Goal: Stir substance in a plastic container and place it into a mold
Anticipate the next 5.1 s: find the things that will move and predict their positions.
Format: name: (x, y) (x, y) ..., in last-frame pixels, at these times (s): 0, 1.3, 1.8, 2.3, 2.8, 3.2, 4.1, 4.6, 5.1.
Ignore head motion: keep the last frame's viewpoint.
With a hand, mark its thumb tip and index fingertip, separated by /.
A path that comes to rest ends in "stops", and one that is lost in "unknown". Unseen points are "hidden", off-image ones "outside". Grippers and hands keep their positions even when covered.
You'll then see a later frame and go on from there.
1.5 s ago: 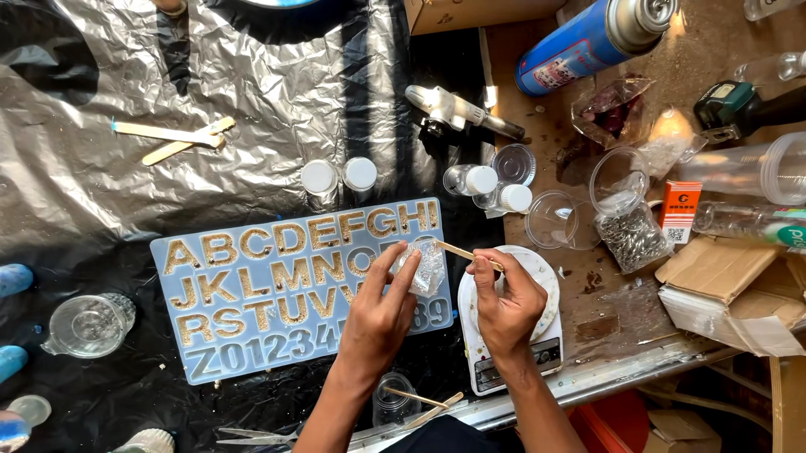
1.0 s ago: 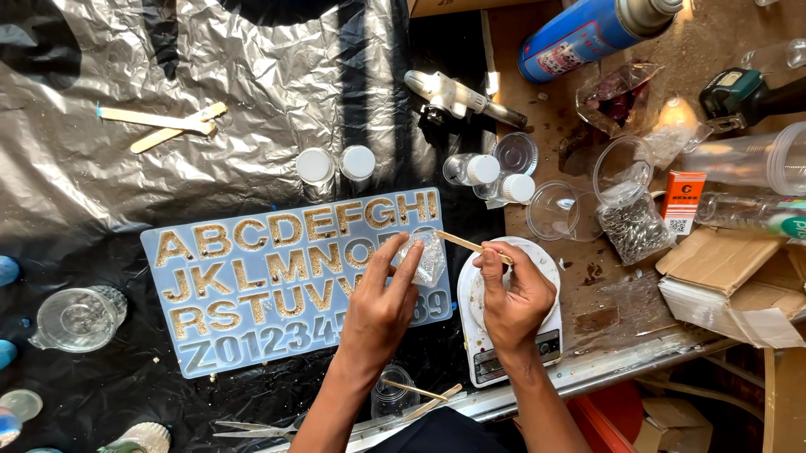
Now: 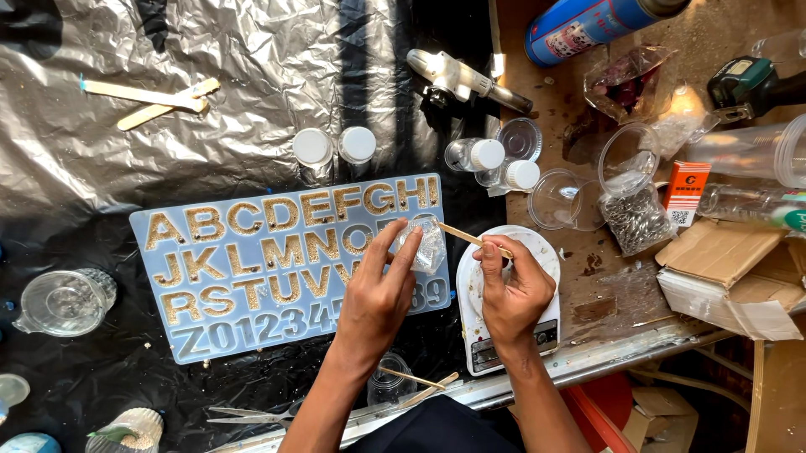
clear plastic cup of sandy resin: (422, 244) (354, 308) (353, 307) (351, 305) (350, 308) (348, 313) (350, 315) (342, 316) (341, 314)
wooden stirring stick: (474, 240) (455, 237) (450, 242) (445, 239) (448, 238) (448, 238) (450, 239) (445, 238) (442, 236)
left hand: (399, 261)/(421, 225) (368, 324)/(334, 299) (361, 325)/(331, 297) (359, 322)/(328, 294) (358, 326)/(327, 299) (355, 331)/(324, 305) (359, 330)/(328, 307) (349, 331)/(319, 309) (351, 329)/(319, 306)
right hand: (490, 242)/(485, 238) (462, 251)/(463, 242) (459, 259)/(457, 250) (451, 253)/(449, 244) (455, 250)/(451, 243) (453, 252)/(452, 245) (456, 250)/(454, 245) (452, 249)/(452, 242) (450, 247)/(448, 239)

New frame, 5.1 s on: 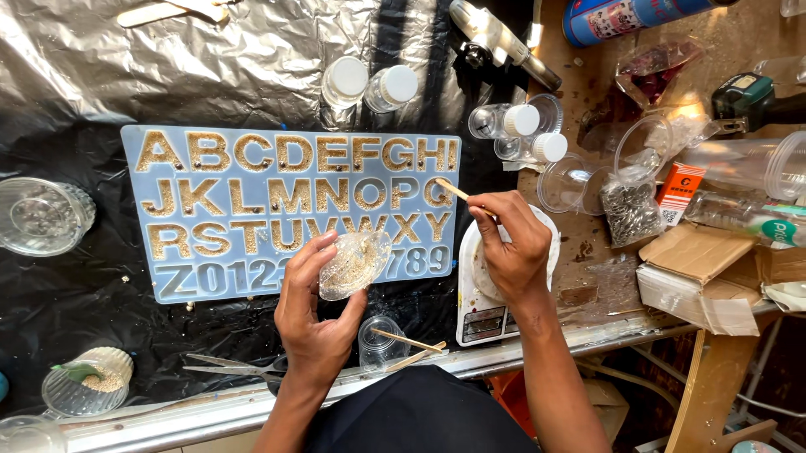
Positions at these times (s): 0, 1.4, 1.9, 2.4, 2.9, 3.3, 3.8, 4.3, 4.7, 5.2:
clear plastic cup of sandy resin: (354, 264) (343, 255) (337, 242) (334, 245) (347, 246) (351, 272) (349, 364) (410, 377) (408, 392) (402, 416)
wooden stirring stick: (466, 198) (467, 198) (470, 202) (455, 198) (465, 202) (503, 225) (501, 324) (494, 372) (460, 440) outside
left hand: (360, 282)/(334, 252) (356, 265)/(321, 240) (352, 254)/(313, 230) (347, 258)/(310, 232) (360, 261)/(328, 234) (361, 284)/(330, 261) (364, 377)/(326, 353) (402, 391)/(398, 366) (402, 404)/(395, 385) (389, 418)/(389, 413)
right hand: (473, 209)/(470, 202) (473, 202)/(471, 200) (472, 203)/(471, 200) (458, 203)/(458, 200) (470, 209)/(469, 208) (524, 233)/(518, 225) (535, 328)/(516, 326) (534, 385)/(515, 367) (483, 451)/(467, 431) outside

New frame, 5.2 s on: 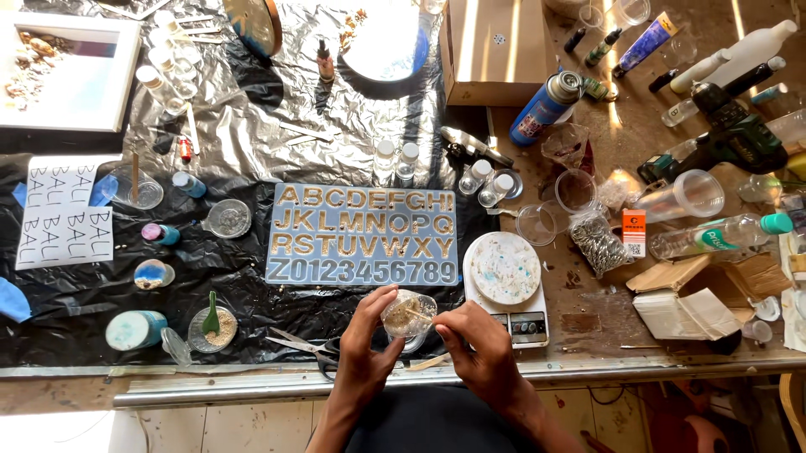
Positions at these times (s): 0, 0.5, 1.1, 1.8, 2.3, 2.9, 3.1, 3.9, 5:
wooden stirring stick: (436, 325) (426, 320) (427, 321) (437, 324) (435, 308) (425, 313) (425, 318) (434, 313) (444, 318)
left hand: (401, 332)/(397, 294) (409, 333)/(404, 295) (407, 331)/(401, 293) (411, 335)/(402, 289) (418, 332)/(408, 287) (423, 330)/(416, 285) (422, 334)/(418, 284) (432, 326)/(427, 292) (423, 332)/(412, 291)
right hand: (439, 328)/(435, 326) (431, 340)/(427, 331) (441, 339)/(432, 330) (451, 334)/(443, 327) (441, 326)/(437, 317) (428, 320)/(421, 319) (436, 323)/(426, 323) (437, 324)/(429, 316) (454, 315)/(447, 319)

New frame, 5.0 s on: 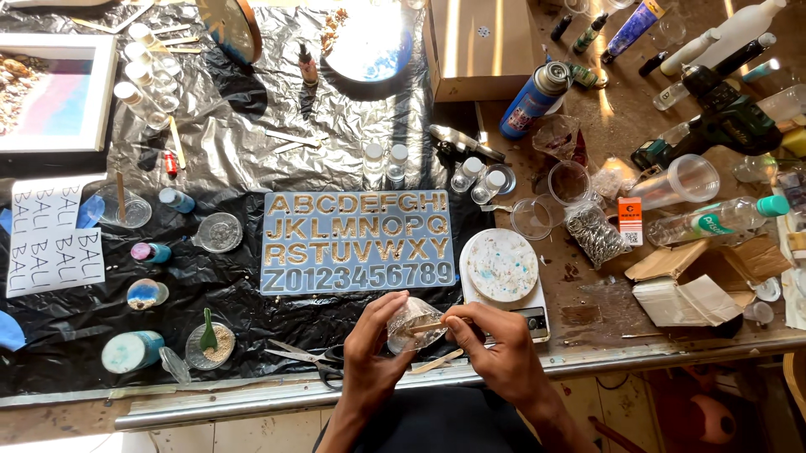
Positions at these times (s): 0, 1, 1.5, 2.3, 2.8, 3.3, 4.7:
clear plastic cup of sandy resin: (414, 325) (425, 330) (429, 315) (406, 253) (381, 238) (392, 232) (396, 226)
wooden stirring stick: (440, 325) (443, 325) (448, 316) (423, 266) (449, 238) (432, 223) (431, 218)
left hand: (420, 339)/(406, 298) (432, 345)/(418, 307) (425, 336)/(419, 289) (406, 269)/(396, 233) (382, 259)/(369, 223) (388, 248)/(381, 215) (379, 236)/(389, 211)
right hand: (449, 321)/(443, 326) (459, 314)/(447, 320) (462, 310)/(449, 312) (447, 261)/(434, 264) (470, 238)/(461, 239) (441, 225)/(439, 224) (435, 221)/(436, 218)

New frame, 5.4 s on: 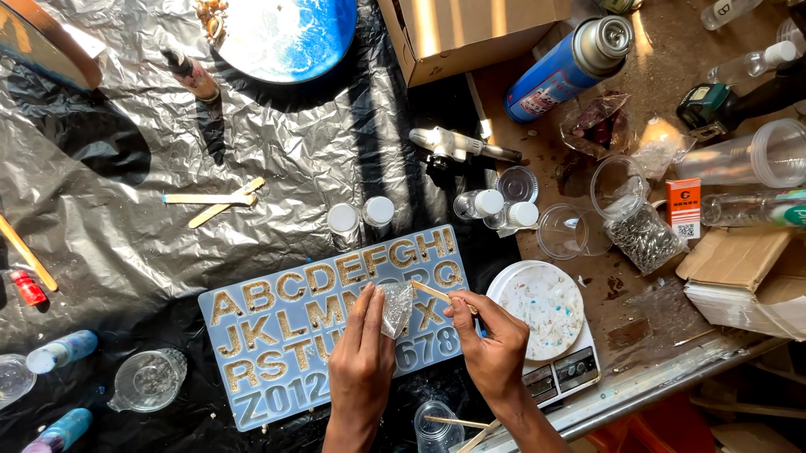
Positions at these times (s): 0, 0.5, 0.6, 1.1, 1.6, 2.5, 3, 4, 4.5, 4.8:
clear plastic cup of sandy resin: (394, 308) (390, 307) (389, 308) (369, 367) (387, 423) (394, 403) (391, 402) (390, 399) (387, 397) (384, 397)
wooden stirring stick: (445, 297) (447, 305) (447, 304) (446, 310) (446, 322) (439, 312) (435, 311) (423, 312) stops
left hand: (374, 324)/(380, 293) (391, 327)/(374, 292) (389, 328)/(371, 293) (387, 370)/(348, 348) (394, 430)/(367, 412) (401, 409)/(372, 390) (399, 408)/(369, 389) (398, 405)/(368, 387) stops
right hand: (455, 304)/(452, 293) (457, 312)/(453, 301) (456, 312)/(454, 300) (463, 314)/(454, 316) (448, 326)/(444, 322) (437, 315)/(434, 310) (428, 315)/(425, 311) stops

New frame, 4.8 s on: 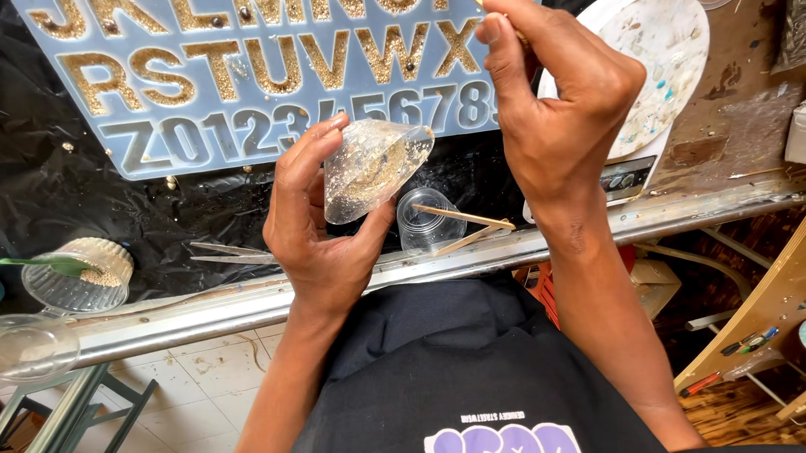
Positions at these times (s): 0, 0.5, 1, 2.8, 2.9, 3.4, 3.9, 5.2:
clear plastic cup of sandy resin: (374, 167) (372, 165) (368, 162) (406, 145) (407, 148) (415, 149) (423, 226) (417, 351)
wooden stirring stick: (494, 13) (495, 17) (495, 18) outside outside (582, 117) (492, 262) (482, 355)
left hand: (387, 178)/(340, 139) (385, 178)/(336, 138) (383, 172)/(331, 135) (419, 160)/(378, 111) (410, 166)/(381, 115) (416, 160)/(386, 106) (420, 239)/(396, 189) (402, 337)/(382, 336)
right hand: (495, 18)/(485, 10) (494, 18)/(488, 6) (498, 16)/(487, 8) outside/(514, 6) outside (651, 109)/(612, 115) (498, 281)/(484, 260) (522, 347)/(493, 340)

